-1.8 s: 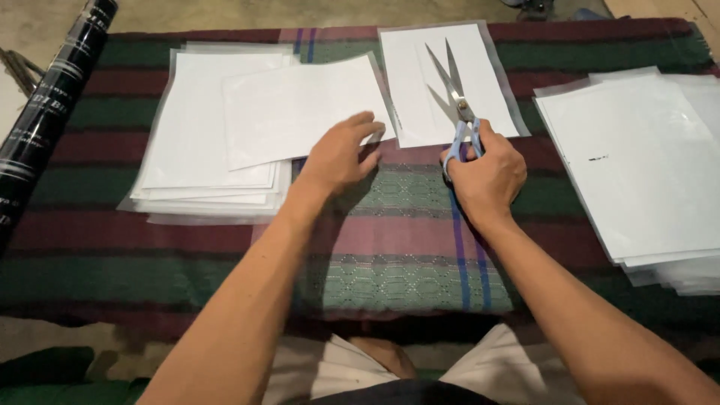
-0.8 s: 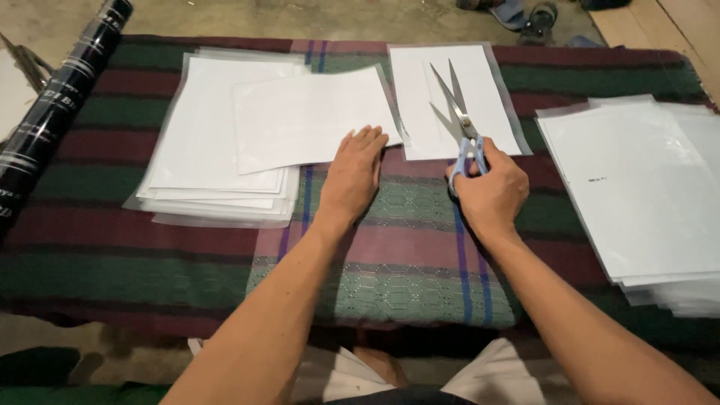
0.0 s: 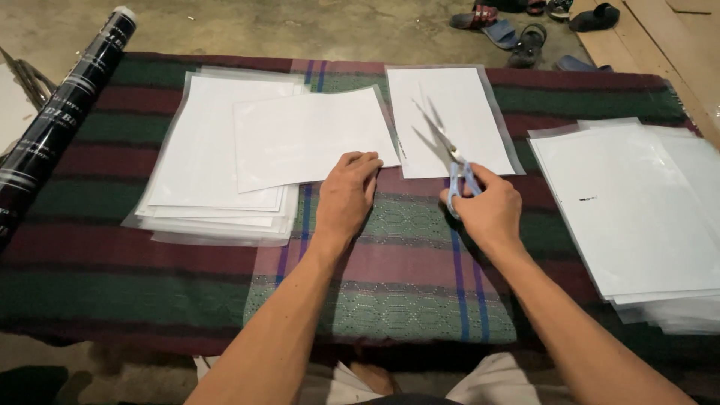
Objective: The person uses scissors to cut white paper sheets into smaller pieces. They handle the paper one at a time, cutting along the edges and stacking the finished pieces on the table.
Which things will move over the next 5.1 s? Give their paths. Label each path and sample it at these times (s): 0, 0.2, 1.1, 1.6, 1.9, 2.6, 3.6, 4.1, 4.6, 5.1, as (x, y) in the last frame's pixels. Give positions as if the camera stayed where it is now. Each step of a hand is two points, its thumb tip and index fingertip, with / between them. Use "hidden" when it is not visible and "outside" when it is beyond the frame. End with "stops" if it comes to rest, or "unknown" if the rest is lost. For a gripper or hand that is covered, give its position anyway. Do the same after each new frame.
blue-handled scissors: (453, 155) (434, 174) (416, 190) (415, 193) (413, 190) (409, 183) (405, 163) (402, 163) (399, 153) (395, 142)
right hand: (445, 197)/(462, 171) (417, 204)/(436, 195) (405, 195)/(416, 225) (406, 204)/(414, 234) (402, 199)/(410, 227) (394, 192)/(407, 216) (393, 167)/(406, 193) (387, 168)/(406, 194) (383, 155)/(400, 180) (375, 137)/(393, 170)

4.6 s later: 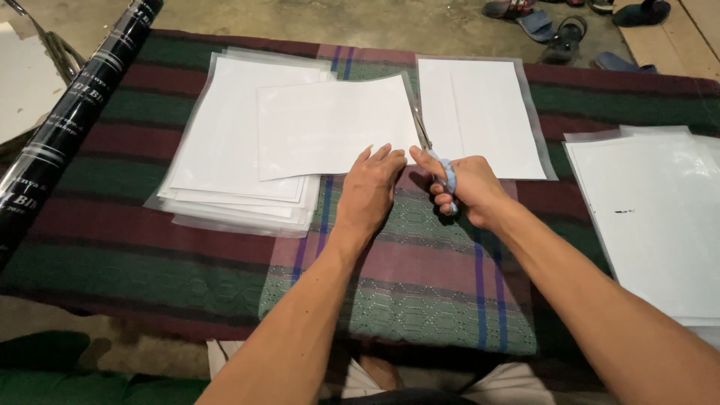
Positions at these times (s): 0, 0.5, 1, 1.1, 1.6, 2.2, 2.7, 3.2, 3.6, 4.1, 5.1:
blue-handled scissors: (430, 151) (427, 138) (425, 140) (425, 136) (429, 133) (429, 132) (426, 131) (424, 132) (424, 129) (422, 132) (418, 122)
left hand: (400, 167)/(407, 164) (399, 168)/(405, 163) (398, 168)/(405, 163) (398, 168)/(405, 163) (400, 168)/(406, 161) (394, 162)/(397, 145) (386, 165)/(394, 142) (386, 163)/(394, 149) (385, 154)/(388, 134) (387, 160)/(391, 139) (387, 163)/(393, 154)
right hand: (413, 151)/(429, 179) (407, 132)/(422, 167) (407, 135)/(422, 169) (409, 130)/(422, 167) (420, 130)/(429, 174) (414, 126)/(426, 170) (413, 125)/(423, 169) (410, 128)/(425, 168) (411, 118)/(417, 164) (406, 129)/(416, 162) (398, 115)/(416, 151)

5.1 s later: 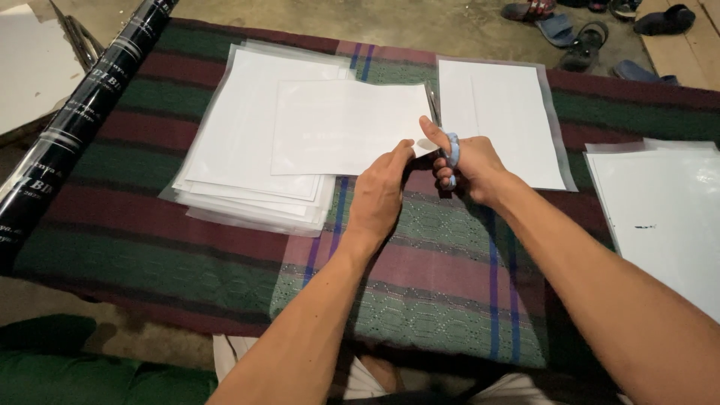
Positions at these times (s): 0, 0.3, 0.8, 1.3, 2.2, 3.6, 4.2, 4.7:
blue-handled scissors: (439, 126) (438, 117) (435, 113) (459, 128) (484, 157) (483, 156) (497, 154) (544, 162)
laminated white sheet: (353, 127) (353, 126) (352, 127) (352, 129) (349, 118) (260, 118) (263, 126) (264, 126)
left hand: (404, 166)/(410, 157) (405, 165)/(411, 157) (403, 166)/(410, 159) (418, 158)/(415, 154) (290, 118)/(275, 114) (267, 158)/(228, 171) (307, 148)/(288, 147) (483, 154)/(439, 134)
right hand: (419, 118)/(435, 155) (419, 110)/(436, 145) (415, 106)/(433, 141) (448, 154)/(445, 155) (453, 191)/(490, 177) (451, 192)/(488, 177) (465, 189)/(509, 176) (499, 194)/(558, 180)

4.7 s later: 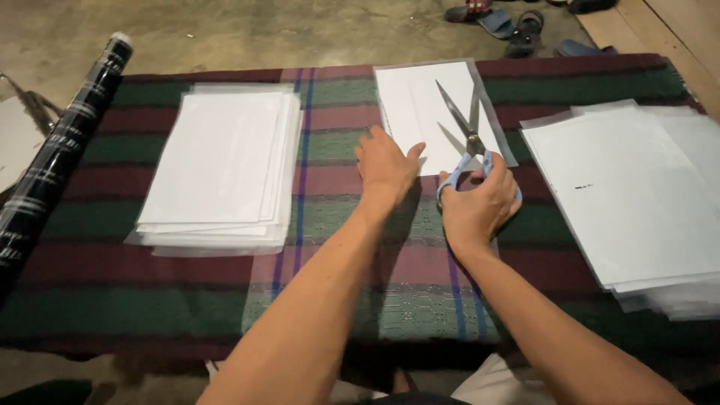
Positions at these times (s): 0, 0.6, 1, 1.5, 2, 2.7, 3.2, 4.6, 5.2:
blue-handled scissors: (474, 144) (476, 143) (475, 143) (474, 143) (474, 143) (497, 140) (484, 142) (438, 161) (421, 118)
laminated white sheet: (439, 117) (439, 117) (439, 117) (439, 117) (439, 117) (443, 100) (331, 162) (245, 158) (246, 166)
clear plastic strip with black marks: (385, 115) (391, 111) (368, 95) (370, 99) (363, 100) (363, 100) (363, 100) (363, 100) (367, 71)
left hand: (421, 146)/(380, 136) (389, 143)/(381, 141) (362, 119)/(364, 124) (387, 129)/(378, 138) (354, 111)/(343, 106) (417, 126)/(412, 118) (279, 115)/(273, 112) (283, 166)/(294, 132) (297, 192)/(304, 158)
right hand: (443, 181)/(489, 157) (446, 179)/(490, 157) (446, 179)/(490, 157) (446, 179)/(487, 157) (445, 178)/(488, 157) (448, 161)/(508, 154) (444, 171)/(496, 157) (411, 194)/(439, 170) (408, 133)/(417, 133)

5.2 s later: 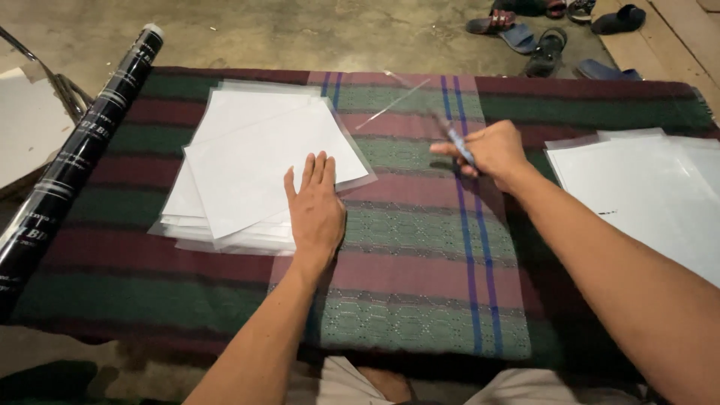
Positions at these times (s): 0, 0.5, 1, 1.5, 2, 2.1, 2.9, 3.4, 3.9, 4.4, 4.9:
blue-handled scissors: (452, 133) (424, 132) (434, 130) (428, 106) (442, 91) (444, 86) (427, 151) (413, 213) (397, 214) (401, 216) (397, 207)
thin clear plastic strip: (393, 105) (399, 95) (417, 93) hidden hidden hidden hidden hidden hidden hidden hidden
left hand: (323, 197)/(332, 163) (324, 195)/(332, 162) (324, 194)/(331, 162) (325, 194)/(331, 162) (325, 195)/(330, 162) (325, 195)/(332, 161) (342, 181)/(339, 158) (359, 187)/(367, 172) (360, 189)/(367, 174) (359, 189)/(367, 173) (365, 190)/(373, 176)
right hand: (439, 147)/(446, 147) (412, 143)/(426, 150) (414, 136)/(432, 148) (406, 96)/(421, 118) (421, 82)/(438, 104) (427, 82)/(442, 101) (414, 162)/(419, 171) (407, 214)/(415, 244) (390, 220)/(392, 240) (393, 228)/(400, 248) (391, 212)/(394, 236)

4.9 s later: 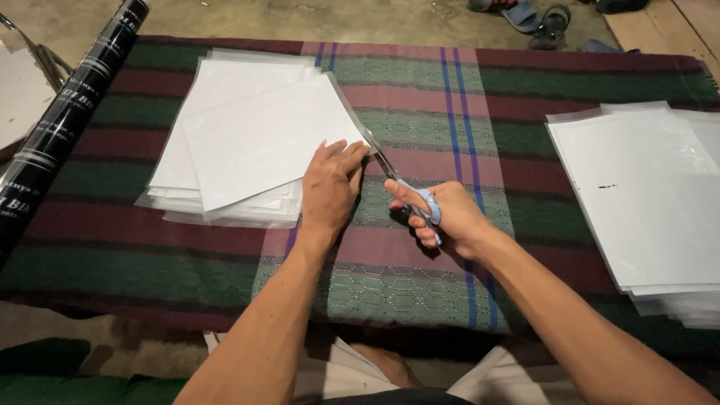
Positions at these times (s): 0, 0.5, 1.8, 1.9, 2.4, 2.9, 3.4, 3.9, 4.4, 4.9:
blue-handled scissors: (394, 177) (394, 176) (381, 167) (380, 166) (379, 163) (374, 159) (370, 153) (366, 144) (362, 133) (361, 126)
left hand: (361, 163)/(370, 148) (362, 162)/(369, 150) (366, 170)/(370, 170) (367, 171)/(370, 169) (368, 168)/(369, 169) (367, 165)/(366, 168) stops
right hand: (388, 181)/(391, 208) (390, 183)/(396, 208) (375, 172)/(393, 201) (375, 175)/(393, 201) (369, 167)/(387, 196) (367, 167)/(384, 194) (358, 161)/(379, 184) (354, 144)/(375, 171) (347, 132)/(373, 162) (346, 124)/(372, 153)

